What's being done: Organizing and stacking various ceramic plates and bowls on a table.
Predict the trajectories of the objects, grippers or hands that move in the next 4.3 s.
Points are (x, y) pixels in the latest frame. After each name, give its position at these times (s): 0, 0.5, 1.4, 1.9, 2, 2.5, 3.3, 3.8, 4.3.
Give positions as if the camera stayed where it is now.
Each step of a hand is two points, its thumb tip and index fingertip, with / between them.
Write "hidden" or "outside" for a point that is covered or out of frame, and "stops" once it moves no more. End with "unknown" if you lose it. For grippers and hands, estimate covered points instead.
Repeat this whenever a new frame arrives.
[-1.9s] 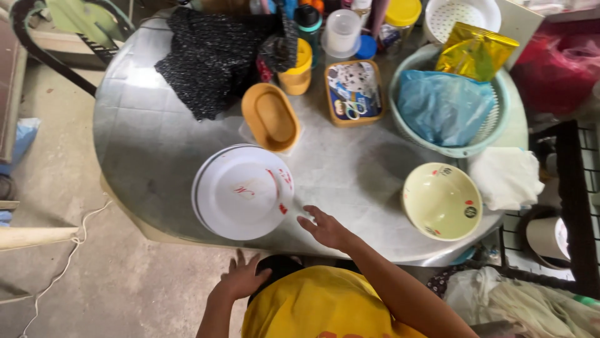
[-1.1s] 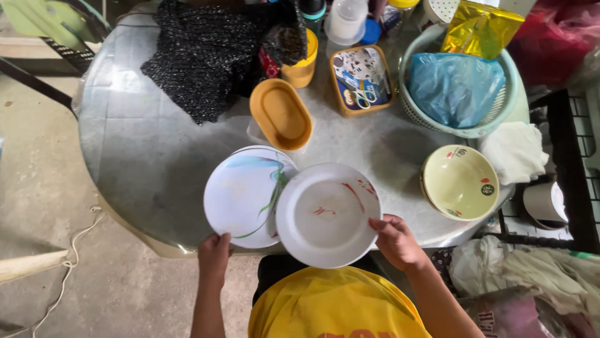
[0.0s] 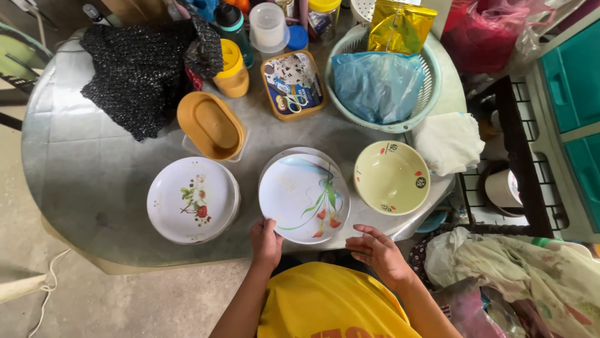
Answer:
white plate with tulip design: (303, 198) (286, 192) (286, 192) hidden hidden hidden hidden hidden hidden
white plate with rose design: (191, 199) (191, 199) (244, 211) (305, 187) (305, 186) hidden hidden hidden hidden
white plate with rose design: hidden hidden (179, 204) (181, 207) (198, 209) (297, 186) (295, 187) (295, 187) hidden
white plate with rose design: hidden hidden hidden hidden hidden (194, 199) (191, 204) (214, 208) (296, 191)
left hand: (273, 217)/(277, 216) (259, 241)/(268, 249) (174, 229)/(182, 249) (162, 236)/(172, 256) (172, 237)/(186, 255) (268, 201)/(267, 220) (211, 270)/(217, 286) (177, 229)/(187, 247) (151, 229)/(156, 251)
right hand: (367, 236)/(358, 227) (265, 225)/(269, 230) (269, 222)/(272, 243) (324, 212)/(318, 229) (324, 213)/(318, 229) (357, 221)/(350, 233) (228, 208)/(240, 224) (252, 214)/(257, 231) (323, 214)/(320, 229)

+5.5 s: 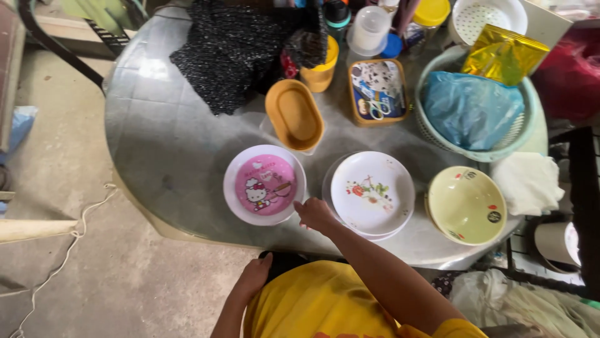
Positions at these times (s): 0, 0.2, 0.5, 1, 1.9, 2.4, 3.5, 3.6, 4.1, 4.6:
pink Hello Kitty plate: (264, 185) (268, 184) (297, 197) (373, 192) hidden hidden hidden hidden hidden (356, 188)
scalloped pink floral plate: hidden hidden (253, 182) (253, 200) (374, 190) (374, 190) (374, 190) (374, 190) (369, 192) (416, 205)
pale green bowl: (467, 206) (467, 206) (467, 206) (467, 206) (457, 202) (287, 191) hidden hidden hidden hidden
pale green bowl: hidden hidden hidden hidden (516, 207) (464, 203) (251, 196) (256, 193) stops
left hand: (272, 255)/(268, 273) (255, 247)/(259, 265) (252, 216)/(260, 227) (240, 235)/(248, 244) (383, 226)/(371, 250) (278, 219)/(277, 219) (240, 250)/(243, 255) (241, 250)/(241, 260) (283, 232)/(278, 248) (339, 211)/(332, 228)
right hand: (296, 203)/(304, 223) (299, 205)/(299, 217) (330, 211)/(330, 225) (406, 220)/(401, 234) (455, 239)/(438, 253) (456, 232)/(432, 232) (279, 215)/(279, 232) (282, 213)/(282, 231) (388, 211)/(406, 224) (452, 231)/(446, 250)

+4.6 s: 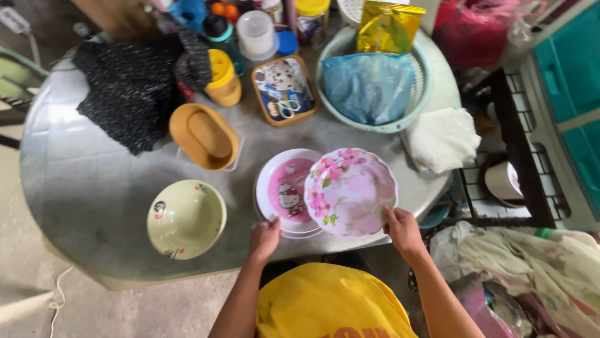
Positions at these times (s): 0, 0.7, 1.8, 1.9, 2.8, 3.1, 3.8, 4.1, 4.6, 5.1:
white plate with rose design: hidden hidden hidden hidden (311, 192) (311, 192) (311, 192) (286, 187) (325, 191) (398, 195)
white plate with rose design: hidden hidden hidden (267, 192) (331, 190) (396, 195) (398, 189) (398, 189) (398, 189) hidden
white plate with rose design: hidden (296, 190) (306, 191) (315, 191) (398, 192) (425, 188) hidden hidden hidden hidden
pink Hello Kitty plate: (292, 191) (366, 183) (394, 191) (394, 191) hidden hidden hidden hidden hidden hidden
scalloped pink floral plate: (351, 192) (412, 193) hidden hidden hidden hidden hidden hidden hidden hidden
left hand: (282, 217)/(282, 235) (331, 206)/(334, 221) (277, 233)/(275, 246) (273, 224)/(274, 238) (287, 202)/(277, 212) (341, 193)/(330, 202) (296, 212)/(289, 221) (261, 233)/(259, 247) (275, 211)/(267, 217) (272, 210)/(268, 216)
right hand: (385, 209)/(386, 227) (414, 225)/(407, 234) (341, 206)/(344, 218) (352, 204)/(354, 215) (417, 229)/(409, 241) (439, 247)/(428, 257) (329, 218)/(335, 235) (330, 212)/(333, 229) (380, 231)/(371, 243) (401, 230)/(388, 236)

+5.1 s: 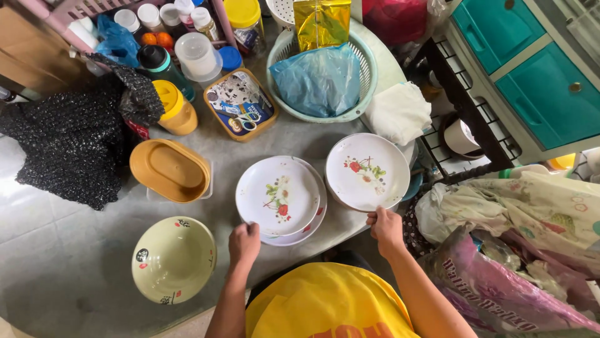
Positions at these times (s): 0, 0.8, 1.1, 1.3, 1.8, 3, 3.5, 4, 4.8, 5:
white plate with red markings: hidden hidden hidden hidden (255, 226) (324, 179) (378, 173) (368, 176) stops
white plate with tulip design: hidden (286, 199) (286, 199) (281, 198) (274, 190) (393, 170) hidden hidden hidden hidden
white plate with rose design: (277, 195) (368, 169) stops
pale green bowl: (173, 260) (173, 260) (173, 260) (173, 260) (173, 260) (173, 260) (173, 260) (173, 260) (167, 261) (177, 248)
left hand: (254, 224)/(252, 231) (333, 167)/(324, 171) (301, 185)/(291, 195) (265, 222)/(259, 235) (257, 234)/(260, 251) (281, 166)/(284, 175) (346, 184)/(347, 195) (336, 191)/(329, 205) (162, 319)/(194, 310) (171, 291)/(195, 296)
right hand: (380, 206)/(369, 216) (405, 231)/(395, 245) (343, 230)/(347, 243) (311, 219)/(318, 234) (321, 205)/(325, 220) (396, 204)/(387, 218) (411, 218)/(402, 231) (354, 248)/(359, 259) (208, 247)/(219, 260) (219, 239)/(230, 254)

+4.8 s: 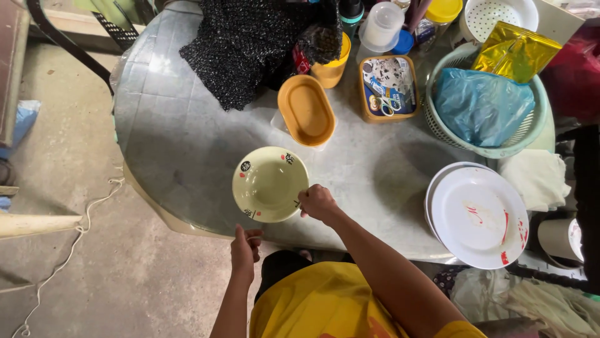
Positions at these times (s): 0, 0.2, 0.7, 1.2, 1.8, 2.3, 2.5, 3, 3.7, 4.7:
white plate with red markings: (479, 217) (479, 217) (479, 217) (479, 217) (483, 228) (312, 167) (268, 186) (272, 182) hidden hidden
white plate with tulip design: hidden hidden hidden hidden outside outside (525, 207) (470, 188) (270, 189) (243, 171)
pale green bowl: hidden (244, 188) (300, 181) (385, 175) stops
pale green bowl: (271, 184) (290, 179) (383, 179) hidden hidden hidden hidden hidden hidden hidden
left hand: (237, 226)/(262, 236) (251, 209)/(265, 225) (288, 217)/(294, 230) (362, 196)/(362, 212) (439, 230)/(430, 251) (303, 206)/(310, 220) (266, 217)/(276, 226) (284, 225)/(294, 247) (282, 258)/(292, 242) (442, 219)/(433, 231)
right hand: (302, 193)/(304, 209) (320, 193)/(320, 210) (394, 205)/(383, 222) (470, 248)/(442, 247) (497, 274)/(475, 280) (462, 241)/(440, 242) (455, 242)/(441, 243) (441, 241)/(428, 243) (297, 214)/(296, 230) (477, 300)/(463, 295)

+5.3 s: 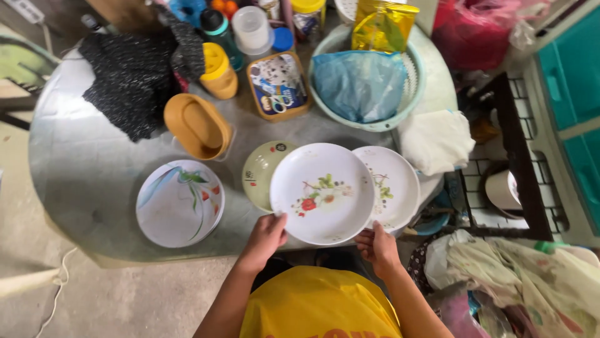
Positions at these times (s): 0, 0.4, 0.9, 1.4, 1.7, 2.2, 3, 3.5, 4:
white plate with rose design: (322, 193) (200, 203) (182, 207) (152, 189) hidden hidden hidden hidden hidden
white plate with rose design: (386, 189) (380, 190) (289, 176) (188, 210) (180, 199) stops
white plate with rose design: hidden hidden (378, 190) (378, 190) (378, 190) (378, 190) (381, 198) (446, 211) (506, 208)
white plate with rose design: hidden hidden hidden hidden hidden hidden (371, 152) (371, 185) (375, 194)
left hand: (286, 216)/(287, 230) (199, 240)/(204, 249) (184, 238)/(204, 247) (146, 275)/(175, 274) (160, 268)/(184, 272) (224, 233)/(231, 250) (340, 194)/(340, 221) (348, 207)/(342, 222) (344, 210)/(345, 221)
right hand: (376, 223)/(362, 234) (372, 227)/(362, 228) (308, 217)/(298, 239) (212, 224)/(214, 241) (207, 231)/(208, 240) (363, 222)/(341, 231) (395, 233)/(379, 235) (462, 263)/(437, 267) (494, 268)/(469, 264)

